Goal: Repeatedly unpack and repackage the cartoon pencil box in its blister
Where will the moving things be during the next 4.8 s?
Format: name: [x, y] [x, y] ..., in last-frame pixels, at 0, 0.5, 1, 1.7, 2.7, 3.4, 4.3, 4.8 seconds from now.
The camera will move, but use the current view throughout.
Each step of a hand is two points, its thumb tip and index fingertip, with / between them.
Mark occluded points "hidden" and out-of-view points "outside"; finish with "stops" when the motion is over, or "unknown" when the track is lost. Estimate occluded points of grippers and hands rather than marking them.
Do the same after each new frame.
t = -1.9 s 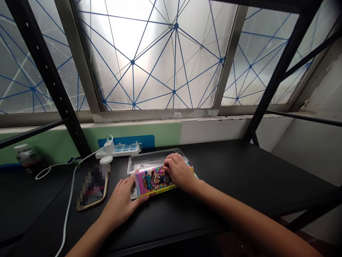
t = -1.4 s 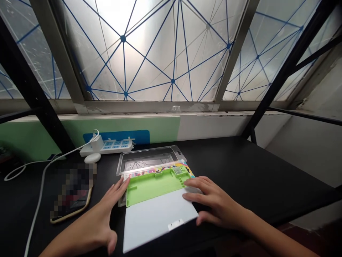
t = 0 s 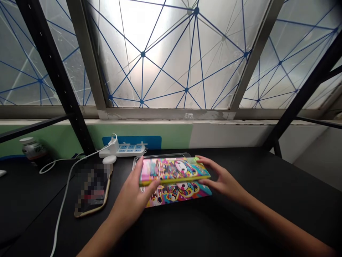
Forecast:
cartoon pencil box with green interior: [174, 171] [166, 162] [165, 165] [153, 165] [155, 172] [156, 172] [169, 175] hidden
clear plastic blister tray: [163, 157] [163, 157] [163, 157] [155, 163] [155, 169] [157, 170] [167, 172] hidden
colorful printed backing card: [174, 192] [174, 192] [168, 191] [180, 194] [211, 177] [214, 174] [209, 177] [171, 176]
left hand: [154, 178]/[142, 157] [152, 163]/[143, 155] [163, 163]/[161, 155] [157, 165]/[150, 158] [158, 170]/[155, 166] [158, 170]/[156, 166] [139, 150]/[146, 151] [136, 149]/[144, 150]
right hand: [200, 180]/[197, 162] [183, 168]/[181, 157] [174, 188]/[169, 179] [171, 193]/[170, 181] [197, 165]/[205, 171] [201, 161]/[207, 165] [199, 173]/[196, 164] [158, 174]/[158, 161]

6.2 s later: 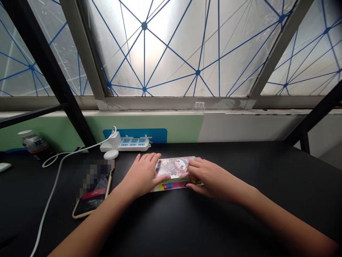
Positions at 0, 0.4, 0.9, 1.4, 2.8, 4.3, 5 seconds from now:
cartoon pencil box with green interior: [175, 171] [178, 165] [177, 172] hidden [164, 165] [168, 164] [174, 175]
clear plastic blister tray: [175, 173] [178, 167] [177, 174] hidden [166, 166] [168, 163] [168, 163]
colorful printed backing card: [176, 184] [178, 167] [181, 165] [174, 166] [252, 169] [171, 174] [171, 174]
left hand: [168, 176]/[162, 158] [174, 181]/[171, 156] [166, 180]/[166, 161] [172, 183]/[162, 155] [162, 169]/[160, 157] [162, 165]/[160, 153] [158, 182]/[161, 168]
right hand: [189, 184]/[193, 182] [191, 164]/[190, 148] [188, 175]/[184, 168] [175, 196]/[168, 168] [236, 167]/[216, 151] [180, 167]/[181, 157] [206, 177]/[196, 167]

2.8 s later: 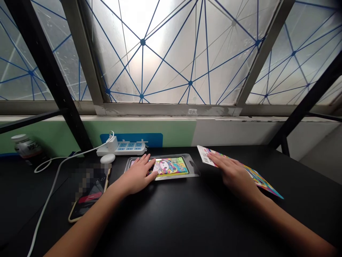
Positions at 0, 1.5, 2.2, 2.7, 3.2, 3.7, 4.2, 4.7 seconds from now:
cartoon pencil box with green interior: [159, 168] [164, 167] [168, 176] [166, 200] [172, 200] [168, 196] [175, 197] [167, 193]
colorful printed backing card: [238, 170] [165, 178] stops
left hand: [158, 172]/[156, 160] [158, 168]/[156, 157] [154, 183]/[157, 170] [142, 226]/[145, 191] [140, 224]/[134, 176] [144, 218]/[141, 188] [143, 206]/[143, 186] [143, 221]/[140, 180]
right hand: [224, 168]/[207, 154] [174, 170]/[175, 160] [197, 177]/[188, 168] [198, 214]/[191, 193] [198, 178]/[192, 174] [204, 202]/[195, 188] [201, 184]/[196, 179] [165, 187]/[170, 185]

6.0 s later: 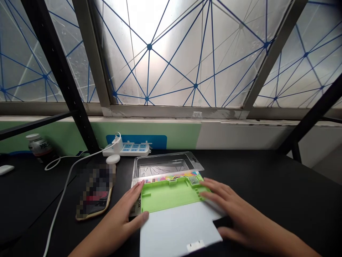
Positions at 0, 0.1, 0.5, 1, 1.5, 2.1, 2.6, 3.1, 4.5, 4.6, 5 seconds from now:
cartoon pencil box with green interior: [174, 202] [176, 202] [177, 196] [171, 154] [167, 166] [164, 166] [156, 168] [154, 168] [154, 171] [154, 172] [160, 172]
clear plastic blister tray: [166, 165] [166, 165] [166, 165] [166, 165] [166, 165] [167, 167] [159, 167] [157, 168] [155, 173] [155, 173] [161, 174]
colorful printed backing card: [170, 177] [170, 177] [170, 177] [170, 177] [170, 177] [179, 188] [194, 194] [205, 198] [219, 167] [216, 169] [198, 174]
left hand: [146, 212]/[142, 182] [144, 209]/[142, 181] [142, 209]/[140, 178] [155, 157]/[145, 144] [152, 170]/[149, 158] [189, 158]/[183, 154] [177, 164]/[175, 156] [177, 165]/[173, 154] [179, 176]/[177, 159] [180, 175]/[177, 158] [184, 154]/[178, 147]
right hand: [216, 235]/[200, 197] [219, 226]/[203, 184] [211, 212]/[203, 177] [194, 161]/[190, 149] [187, 169]/[183, 163] [176, 218]/[164, 186] [187, 201]/[183, 181] [197, 188]/[204, 184] [196, 162]/[199, 162] [193, 162]/[197, 164] [176, 162]/[180, 162]

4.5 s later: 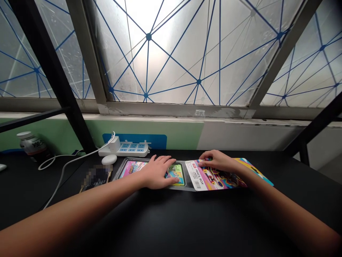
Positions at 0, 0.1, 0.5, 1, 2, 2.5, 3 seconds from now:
cartoon pencil box with green interior: [152, 173] [152, 174] [158, 175] [159, 175] hidden hidden hidden
clear plastic blister tray: [153, 175] [153, 175] [159, 176] [160, 177] [175, 190] hidden hidden
colorful printed backing card: [226, 174] [222, 176] [200, 179] [199, 179] [177, 178] stops
left hand: [179, 180]/[177, 161] [180, 180]/[177, 160] [185, 157]/[179, 147] [151, 147]/[148, 146] [143, 146]/[142, 150] [137, 148]/[140, 152] [161, 168]/[155, 166]
right hand: [197, 165]/[200, 165] [195, 165]/[198, 166] [176, 164]/[180, 164] [194, 179]/[191, 161] [183, 177]/[180, 160] [199, 172]/[197, 165] [198, 174]/[200, 168]

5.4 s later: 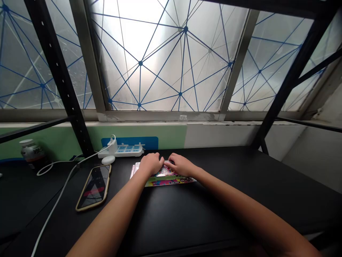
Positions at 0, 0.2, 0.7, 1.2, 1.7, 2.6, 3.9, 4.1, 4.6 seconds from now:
cartoon pencil box with green interior: [163, 173] [162, 174] [163, 175] [168, 161] [166, 186] hidden hidden hidden hidden
clear plastic blister tray: [163, 175] [162, 175] [163, 176] [168, 164] [166, 188] hidden hidden hidden hidden
colorful printed backing card: [165, 181] [164, 182] [165, 183] [168, 165] [169, 176] [164, 176] [169, 174] [172, 176] [168, 174]
right hand: [165, 163]/[170, 165] [165, 163]/[170, 165] [166, 164]/[171, 163] [169, 164]/[174, 154] [172, 190]/[170, 176] [167, 181]/[164, 166] [164, 194]/[160, 173] [171, 195]/[166, 173] [163, 191]/[161, 169]

